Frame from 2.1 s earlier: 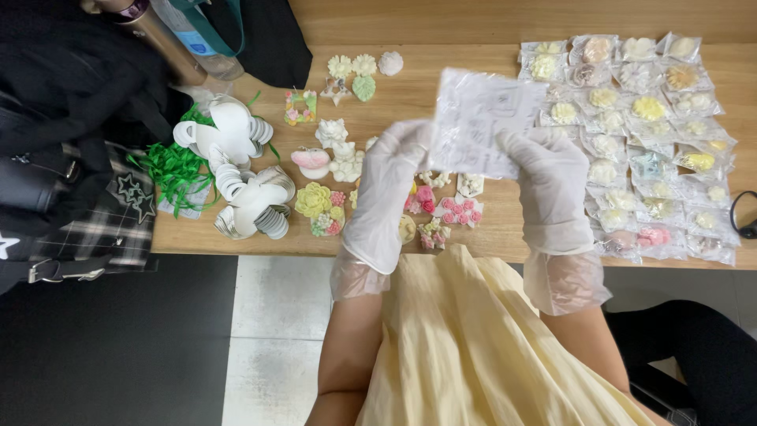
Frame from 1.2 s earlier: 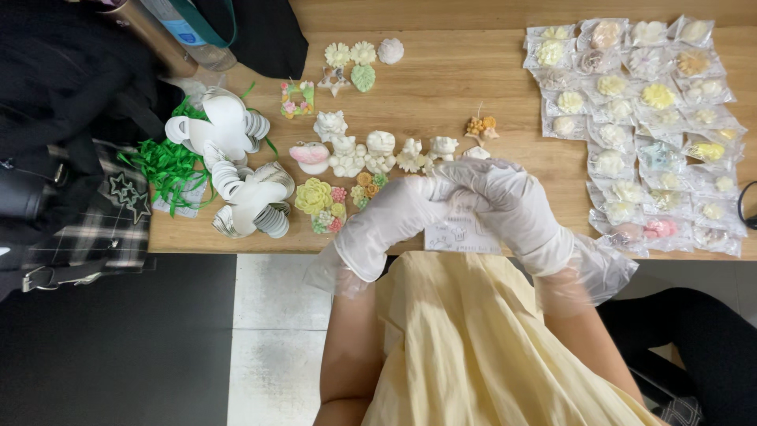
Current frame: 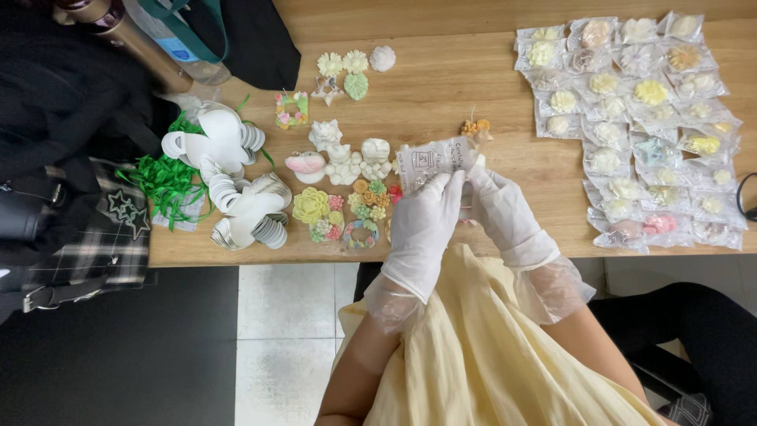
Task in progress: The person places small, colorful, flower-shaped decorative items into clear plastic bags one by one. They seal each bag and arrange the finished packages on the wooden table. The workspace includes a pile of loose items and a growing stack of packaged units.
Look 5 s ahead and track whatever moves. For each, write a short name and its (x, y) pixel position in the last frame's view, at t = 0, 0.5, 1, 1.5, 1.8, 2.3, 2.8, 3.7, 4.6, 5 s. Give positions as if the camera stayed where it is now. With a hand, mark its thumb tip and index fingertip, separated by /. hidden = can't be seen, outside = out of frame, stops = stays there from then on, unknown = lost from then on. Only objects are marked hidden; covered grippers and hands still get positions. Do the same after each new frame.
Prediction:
clear printed plastic bag: (438, 172) (455, 165) (456, 163) (463, 161) (445, 170) (396, 181) (371, 173) (371, 129) (454, 75) (457, 78)
pale pink shell-like ornament: (382, 58) (382, 58) (382, 58) (382, 58) (382, 58) (382, 58) (370, 33) (431, 40) (491, 59) (484, 57)
left hand: (461, 178)/(458, 184) (465, 179)/(462, 175) (479, 199)/(467, 198) (476, 193)/(453, 165) (475, 191)/(465, 174) (395, 179)/(394, 178) (361, 174)/(363, 163) (358, 129)/(349, 88) (428, 73)/(423, 39) (431, 79)/(430, 39)
right hand: (477, 172)/(459, 177) (487, 164)/(471, 172) (477, 173)/(471, 175) (471, 188)/(466, 164) (464, 190)/(456, 179) (437, 201)/(422, 186) (373, 56)/(383, 13) (451, 56)/(430, 37) (460, 96)/outside (474, 61)/(486, 11)

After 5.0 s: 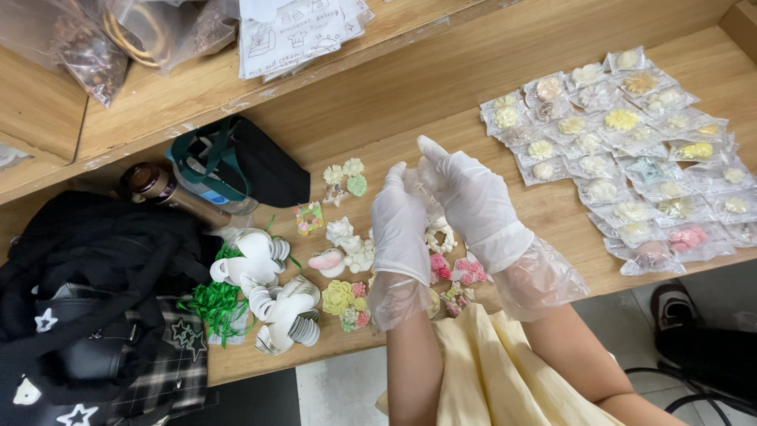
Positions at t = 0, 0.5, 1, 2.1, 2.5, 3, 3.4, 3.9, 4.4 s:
clear printed plastic bag: (423, 189) (421, 197) (425, 203) (415, 208) (429, 224) (445, 214) (449, 213) (435, 193) (431, 197)
pale pink shell-like ornament: (428, 178) (425, 190) (425, 202) (417, 205) (429, 222) (442, 215) (442, 229) (436, 213) (428, 219)
left hand: (406, 193)/(399, 164) (412, 191)/(405, 180) (406, 196)/(404, 188) (391, 187)/(400, 188) (408, 208)/(410, 225) (403, 227)/(356, 185) (444, 229)/(439, 208) (414, 199)/(424, 193) (409, 198)/(416, 195)
right hand: (428, 178)/(424, 144) (428, 199)/(424, 164) (436, 197)/(426, 180) (422, 206)/(417, 199) (424, 210)/(448, 219) (453, 192)/(461, 199) (471, 183)/(469, 165) (458, 176)/(461, 167) (450, 179)/(467, 138)

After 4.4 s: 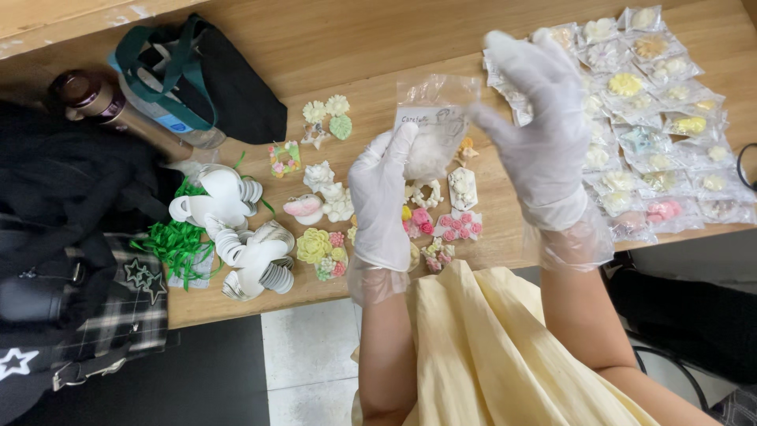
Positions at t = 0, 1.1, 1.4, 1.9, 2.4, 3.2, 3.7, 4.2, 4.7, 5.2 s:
clear printed plastic bag: (434, 128) (436, 153) (490, 157) (545, 195) (545, 156) (532, 160) stops
pale pink shell-like ornament: (427, 154) (434, 162) (490, 165) (546, 197) (545, 156) (532, 160) stops
left hand: (407, 127)/(413, 124) (399, 127)/(399, 132) (451, 130)/(456, 139) (508, 217)/(505, 219) (460, 242)/(461, 244) (404, 254)/(406, 249) (201, 278)/(184, 268) (195, 261)/(172, 251) (197, 269)/(191, 272) (185, 265)/(157, 270)
right hand: (462, 106)/(496, 52) (453, 133)/(450, 126) (502, 175)/(488, 159) (554, 197)/(550, 198) (551, 147)/(551, 153) (552, 204)/(529, 200) (522, 215)/(502, 218) stops

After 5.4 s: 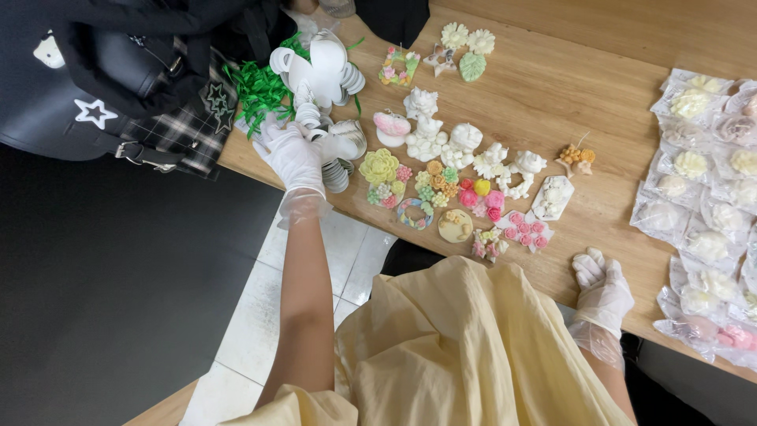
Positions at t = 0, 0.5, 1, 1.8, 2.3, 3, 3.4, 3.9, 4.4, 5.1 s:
white petal-shaped paper cutout: (332, 143) (332, 143) (333, 148) (315, 127) (312, 120) (331, 132) (326, 140) (312, 159) stops
left hand: (307, 126)/(296, 123) (317, 126)/(286, 111) (319, 138)/(309, 123) (289, 109)/(281, 99) (282, 111)/(279, 105) (330, 115)/(316, 94) outside outside outside unknown
right hand: (616, 261)/(594, 252) (617, 261)/(593, 252) (615, 261)/(593, 254) (612, 259)/(592, 253) (618, 258)/(598, 253) (607, 237)/(593, 239) outside outside outside outside

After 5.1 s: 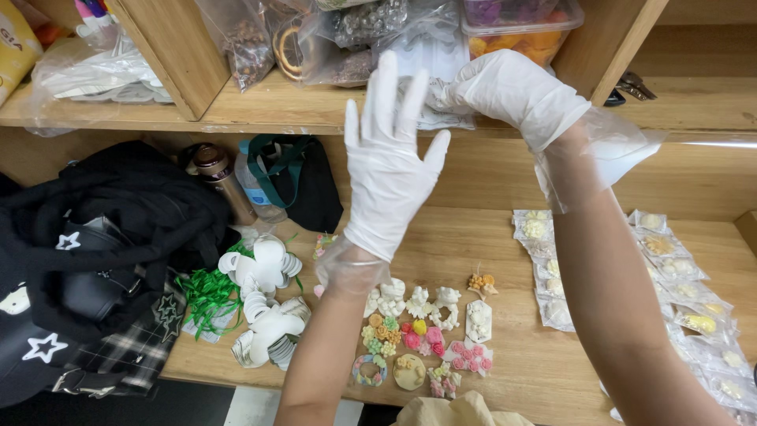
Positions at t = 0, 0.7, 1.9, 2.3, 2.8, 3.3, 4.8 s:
clear printed plastic bag: (432, 101) (427, 98) (427, 108) (432, 99) (519, 168) (496, 295) (459, 364)
left hand: (441, 138)/(423, 75) (407, 113)/(400, 104) (417, 146)/(416, 84) (442, 150)/(407, 63) (450, 163)/(369, 107) (486, 304)/(490, 294) (448, 343)/(445, 337)
right hand: (450, 96)/(453, 100) (425, 87)/(455, 102) (433, 95)/(441, 99) (439, 89)/(446, 88) (562, 179)/(541, 170) (526, 337)/(521, 319) (501, 338)/(502, 342)

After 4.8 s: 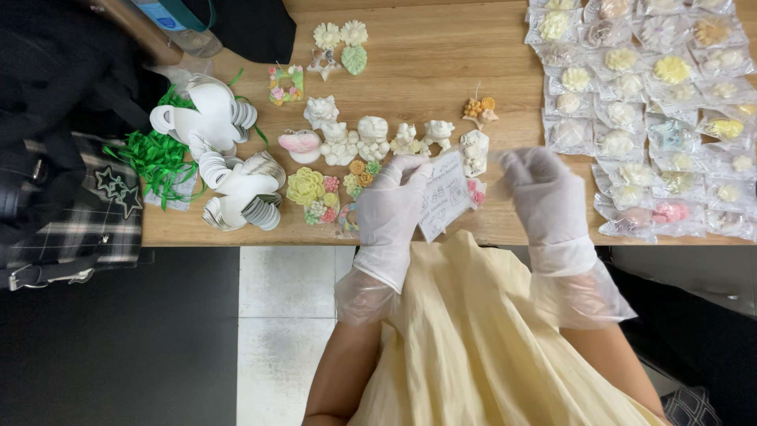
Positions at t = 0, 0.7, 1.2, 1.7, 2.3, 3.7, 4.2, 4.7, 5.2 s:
clear printed plastic bag: (441, 193) (451, 166) (462, 163) (444, 181) (369, 170) (326, 197) (328, 193) (319, 187) (318, 111)
green leaf-shaped ornament: (354, 59) (354, 59) (354, 59) (354, 59) (354, 59) (347, 49) (340, 41) (352, 33) (364, 78)
left hand: (428, 169)/(424, 161) (448, 180)/(450, 177) (489, 211)/(475, 191) (456, 224)/(446, 166) (354, 182)/(356, 166) (315, 192)/(309, 179) (314, 188)/(313, 182) (302, 174)/(311, 180) (292, 101)/(324, 114)
right hand: (494, 157)/(493, 161) (468, 176)/(455, 169) (475, 179)/(476, 166) (450, 194)/(451, 176) (401, 170)/(391, 155) (341, 32)/(352, 30) (326, 63)/(340, 28) (339, 49)/(346, 3) (351, 107)/(353, 47)

